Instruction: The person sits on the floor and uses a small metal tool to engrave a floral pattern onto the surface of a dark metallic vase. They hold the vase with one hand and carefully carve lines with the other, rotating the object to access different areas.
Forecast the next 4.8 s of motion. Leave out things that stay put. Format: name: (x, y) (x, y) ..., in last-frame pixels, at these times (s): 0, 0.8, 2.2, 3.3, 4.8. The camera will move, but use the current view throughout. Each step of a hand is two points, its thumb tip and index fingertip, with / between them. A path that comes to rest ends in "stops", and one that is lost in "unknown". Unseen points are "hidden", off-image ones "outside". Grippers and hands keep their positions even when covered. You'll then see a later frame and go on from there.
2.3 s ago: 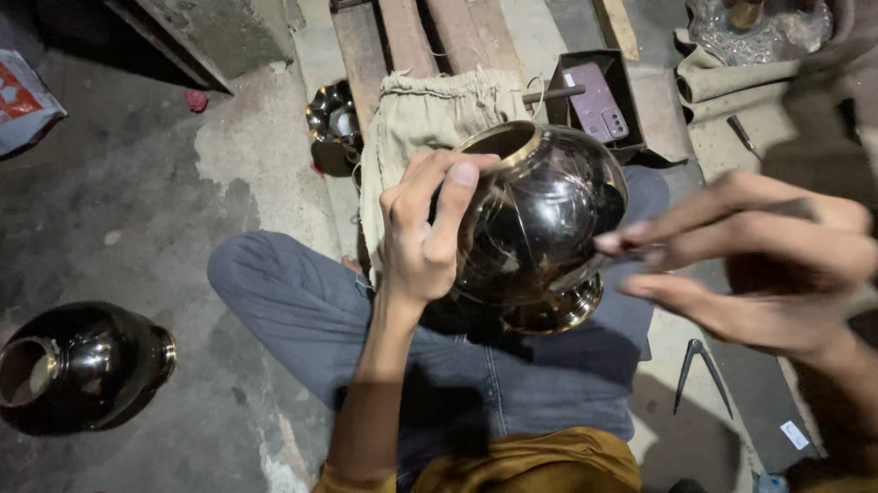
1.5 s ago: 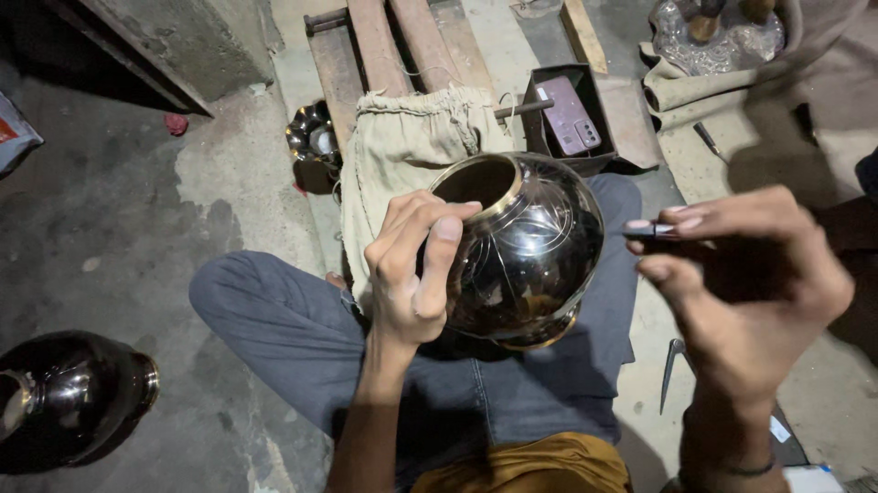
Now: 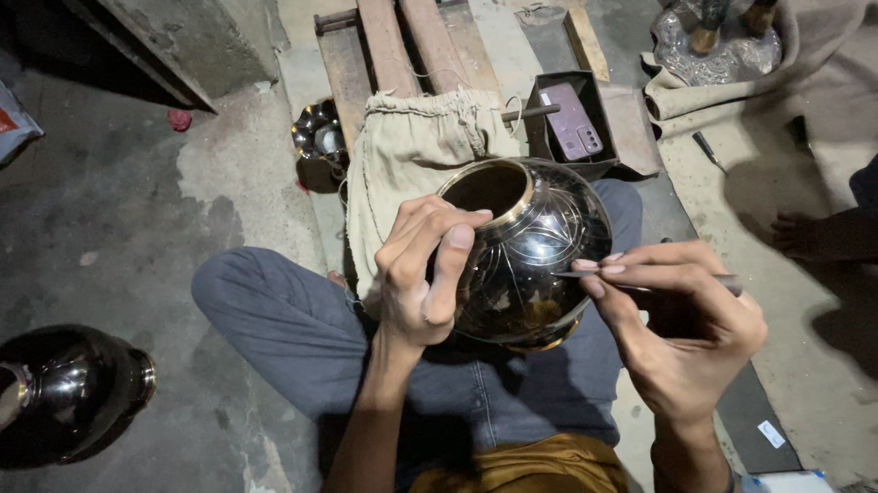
small metal engraving tool: (648, 279) (647, 265) (639, 276) (626, 284) (635, 243)
left hand: (461, 227)/(479, 215) (458, 224)/(475, 214) (455, 208)/(471, 197) (451, 201)/(469, 188) (458, 205)/(476, 194)
right hand: (593, 274)/(611, 271) (581, 264)/(604, 255) (575, 263)/(601, 262) (566, 268)/(593, 268) (571, 243)/(591, 227)

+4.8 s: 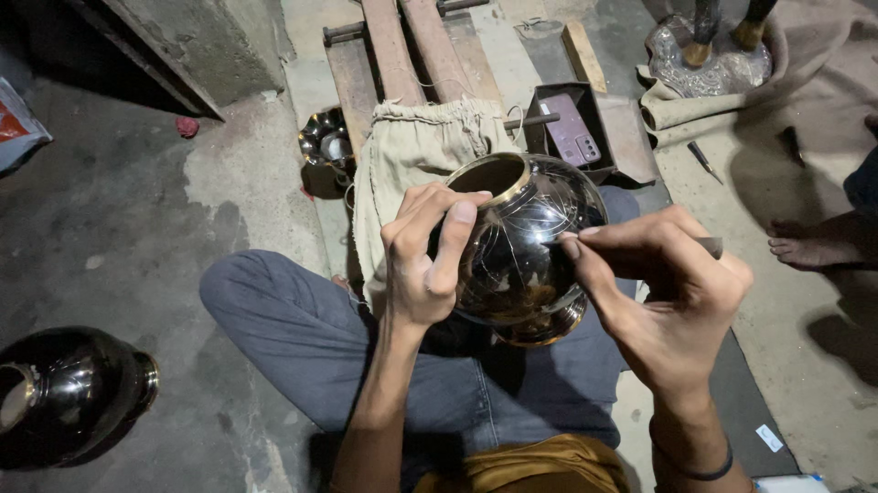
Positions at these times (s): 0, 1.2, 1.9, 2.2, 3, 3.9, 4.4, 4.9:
small metal engraving tool: (634, 244) (636, 255) (627, 268) (625, 290) (618, 303) (622, 295) (576, 216) (571, 210)
right hand: (572, 244)/(591, 229) (572, 249)/(592, 246) (568, 254)/(592, 257) (570, 282)/(586, 278) (561, 276)/(580, 279) (565, 271)/(588, 272) (535, 243)/(530, 216) (529, 242)/(526, 218)

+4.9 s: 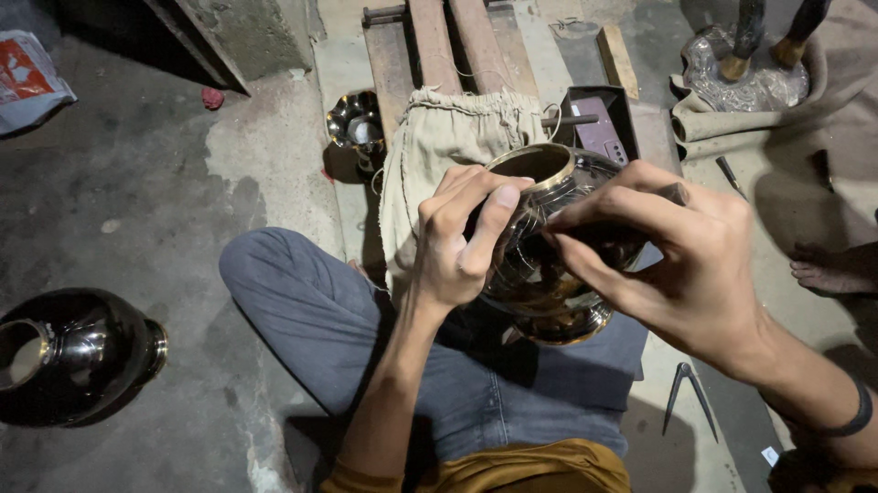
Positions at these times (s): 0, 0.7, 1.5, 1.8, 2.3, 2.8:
right hand: (564, 243)/(564, 218) (574, 265)/(573, 240) (574, 256)/(576, 232) (579, 267)/(578, 239) (585, 272)/(585, 243) (586, 276)/(581, 247)

